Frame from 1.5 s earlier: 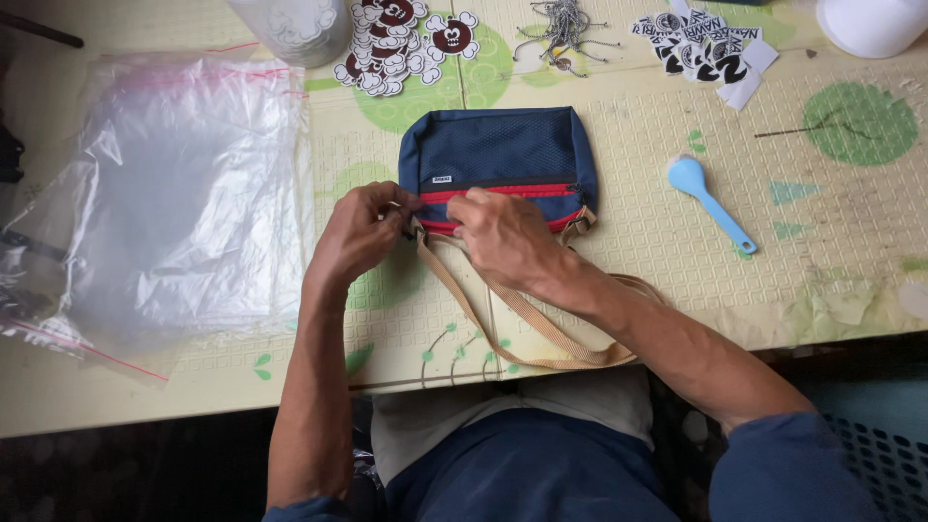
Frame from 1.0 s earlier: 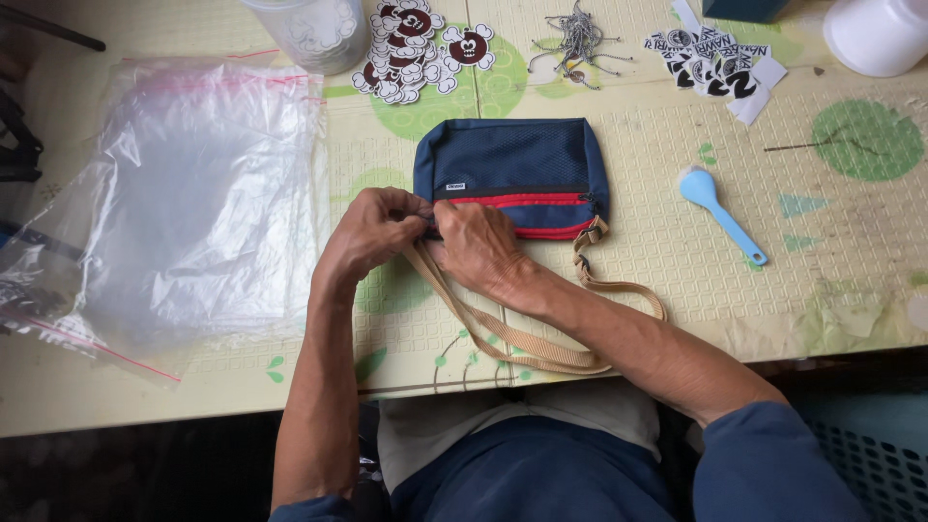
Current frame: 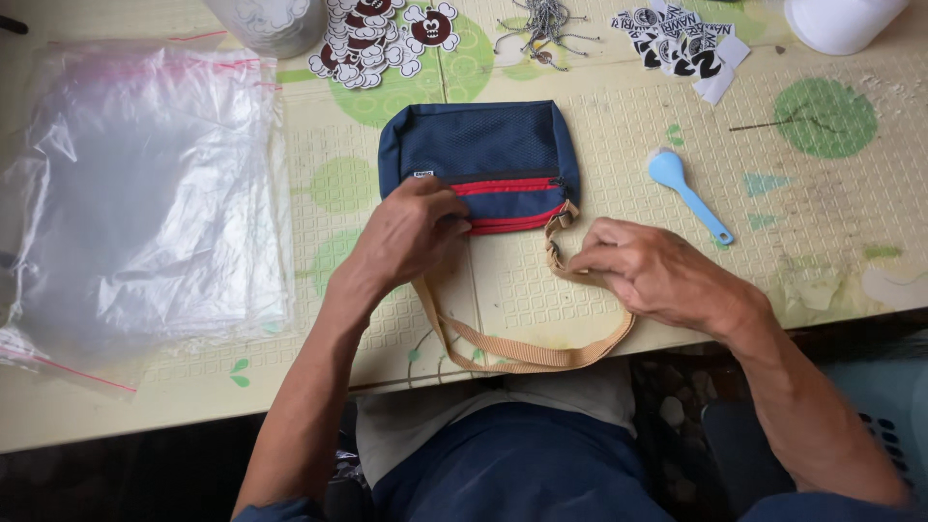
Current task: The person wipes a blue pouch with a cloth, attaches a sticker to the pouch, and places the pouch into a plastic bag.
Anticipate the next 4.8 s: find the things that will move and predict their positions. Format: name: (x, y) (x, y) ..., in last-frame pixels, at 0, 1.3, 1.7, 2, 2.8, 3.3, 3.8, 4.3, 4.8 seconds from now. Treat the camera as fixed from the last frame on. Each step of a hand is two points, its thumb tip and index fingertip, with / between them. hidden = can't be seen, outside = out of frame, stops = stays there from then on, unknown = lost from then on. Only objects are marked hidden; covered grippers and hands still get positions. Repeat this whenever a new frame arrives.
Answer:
left hand: (461, 224)/(463, 217) (454, 204)/(457, 195) (454, 211)/(460, 210) (464, 219)/(477, 209) (575, 241)/(510, 207) (591, 253)/(522, 184) (560, 217)/(523, 195) (555, 263)/(511, 216) (521, 208)/(526, 205)
right hand: (592, 265)/(569, 269) (481, 208)/(499, 211) (500, 186)/(505, 169) (524, 184)/(517, 158) (523, 125)/(509, 153) (517, 192)/(520, 167) (513, 198)/(512, 184) (515, 185)/(512, 172) (519, 183)/(515, 173)

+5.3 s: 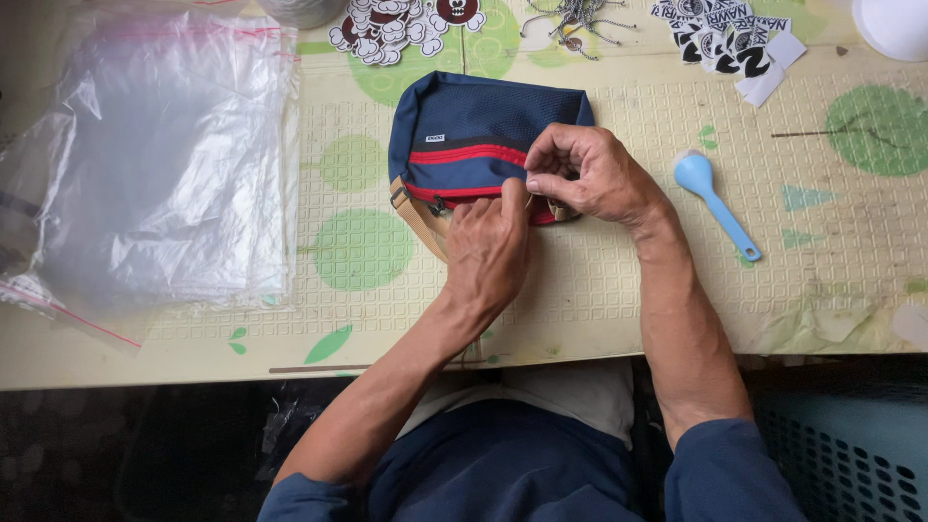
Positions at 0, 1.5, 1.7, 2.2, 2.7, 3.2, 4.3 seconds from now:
left hand: (517, 224)/(518, 212) (414, 186)/(427, 179) (408, 195)/(426, 179) (412, 217)/(421, 207) (430, 212)/(432, 201) (428, 213)/(435, 204) (462, 195)/(445, 202)
right hand: (525, 184)/(526, 167) (506, 222)/(501, 203) (502, 227)/(503, 213) (512, 230)/(520, 227) (556, 186)/(563, 201) (455, 197)/(458, 184) (570, 185)/(576, 198)

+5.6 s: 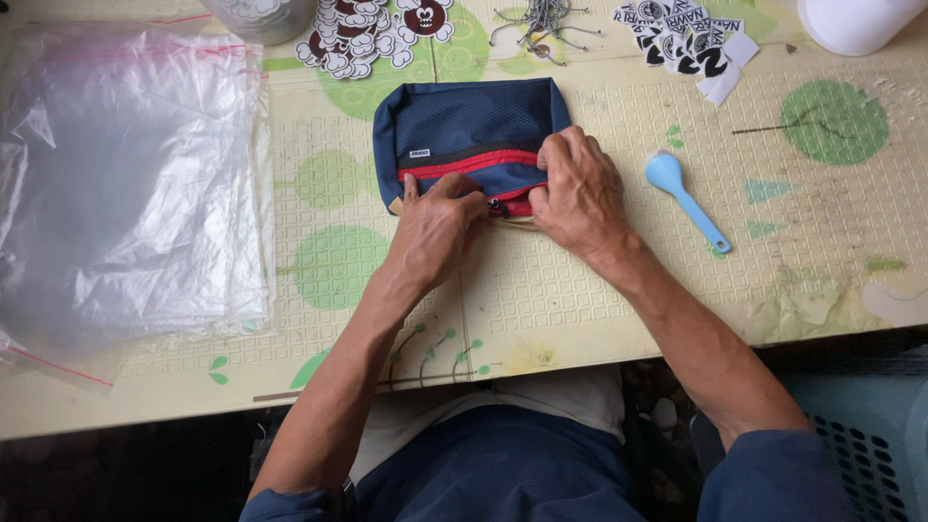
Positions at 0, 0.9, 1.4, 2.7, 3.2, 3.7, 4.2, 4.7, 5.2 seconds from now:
navy blue pouch with red zippers and tan strap: (474, 146) (476, 147) (474, 145) (473, 140) (463, 154) (462, 153) (454, 152) (460, 158) (460, 156)
left hand: (478, 224)/(484, 218) (478, 223)/(479, 216) (476, 218)/(482, 214) (503, 209)/(489, 203) (476, 226)/(473, 208) (476, 222)/(478, 216) (528, 172)/(521, 180) (536, 173)/(524, 175) (538, 166)/(526, 172)
right hand: (546, 190)/(546, 168) (557, 202)/(549, 207) (555, 195)/(554, 205) (552, 195)/(566, 205) (533, 234)/(530, 213) (547, 203)/(543, 216) (547, 133)/(548, 139) outside outside

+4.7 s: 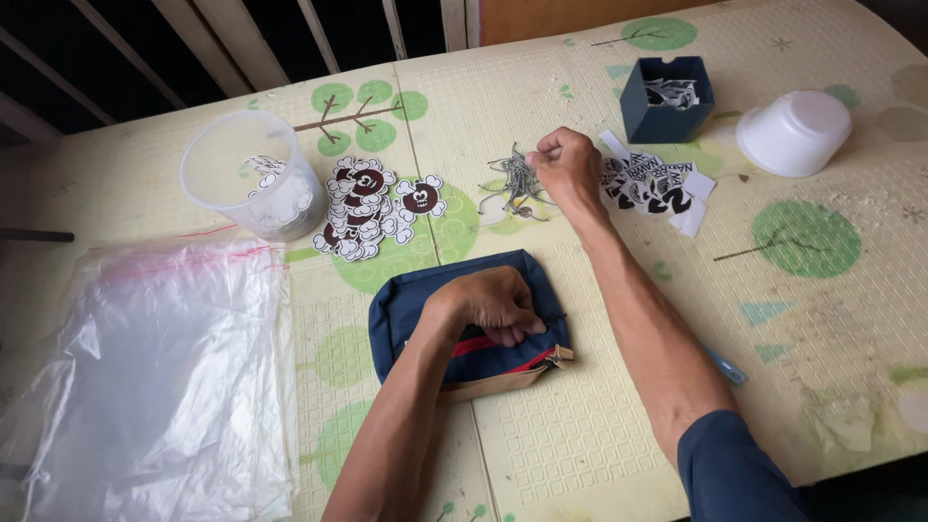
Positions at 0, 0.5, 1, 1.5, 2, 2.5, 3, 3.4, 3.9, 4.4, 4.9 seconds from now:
thin grey tag string: (531, 161) (526, 163) (540, 104) (454, 188) (444, 214) (435, 220) (470, 229) (519, 288) (554, 333) (579, 341) (569, 385)
left hand: (540, 333)/(529, 333) (541, 330)/(530, 332) (517, 230)/(508, 237) (437, 194)/(422, 197) (429, 193)/(416, 197) (423, 195)/(408, 192) (465, 218)/(444, 216) (513, 269)/(488, 265) (556, 306)/(532, 302) (570, 323)/(552, 322) (557, 390)/(542, 364)
right hand: (530, 158)/(537, 153) (527, 163)/(533, 156) (553, 99)/(569, 84) (463, 185)/(462, 174) (443, 212)/(445, 199) (432, 211)/(428, 207) (473, 235)/(467, 233) (514, 310)/(524, 286) (559, 342)/(561, 336) (587, 353)/(583, 350) (587, 385)/(584, 392)

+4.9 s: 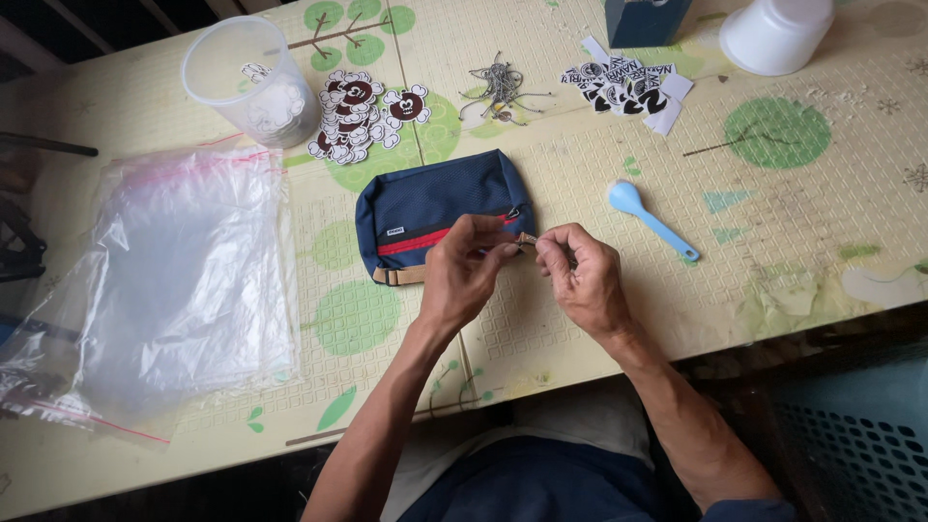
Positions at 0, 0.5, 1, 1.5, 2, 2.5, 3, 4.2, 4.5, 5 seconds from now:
thin grey tag string: (528, 244) (528, 252) (523, 242) (510, 245) (510, 248) (519, 241) (511, 246) (497, 238) stops
left hand: (517, 247)/(505, 226) (517, 243)/(504, 225) (522, 241)/(507, 231) (498, 255)/(494, 229) (495, 254)/(494, 231) (514, 260)/(512, 233) (490, 230)/(481, 216) (494, 236)/(482, 217) (490, 234)/(477, 214) (486, 236)/(474, 215)
right hand: (543, 242)/(542, 252) (570, 229)/(539, 238) (523, 249)/(521, 240) (519, 239)/(519, 243) (518, 243)/(520, 248) (524, 241)/(525, 244) (520, 242)/(521, 244) (505, 238)/(504, 238) (506, 236)/(503, 236) (500, 241)/(500, 248)

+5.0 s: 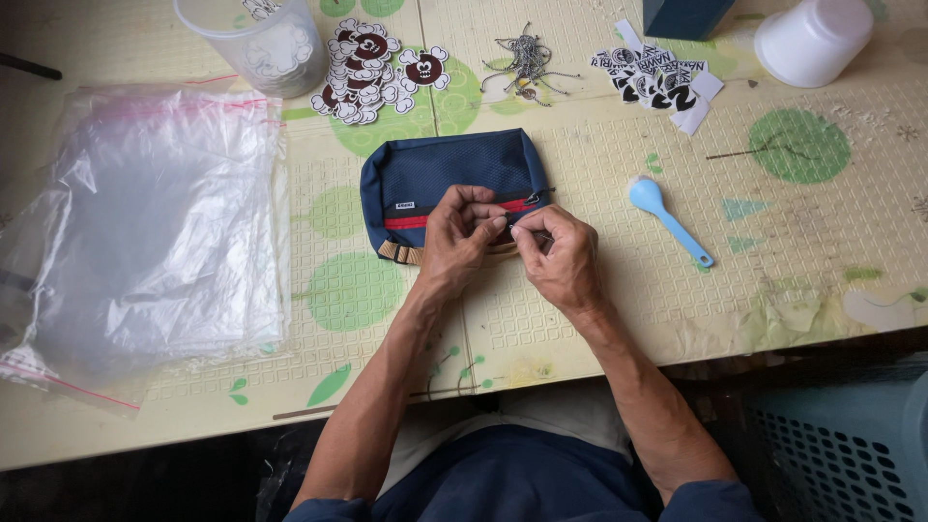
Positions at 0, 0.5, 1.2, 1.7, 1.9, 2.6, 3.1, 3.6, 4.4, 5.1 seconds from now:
thin grey tag string: (510, 225) (507, 228) (511, 229) (512, 228) (510, 225) (510, 234) (506, 253) (516, 228) (515, 231) (504, 223)
right hand: (519, 226)/(519, 234) (512, 230)/(514, 234) (509, 236)/(511, 232) (509, 238)/(509, 237) (506, 233)/(509, 231) (507, 235)/(515, 233) (520, 226)/(522, 221) (525, 219)/(530, 211) (525, 235)/(527, 221) (512, 218)/(510, 215)

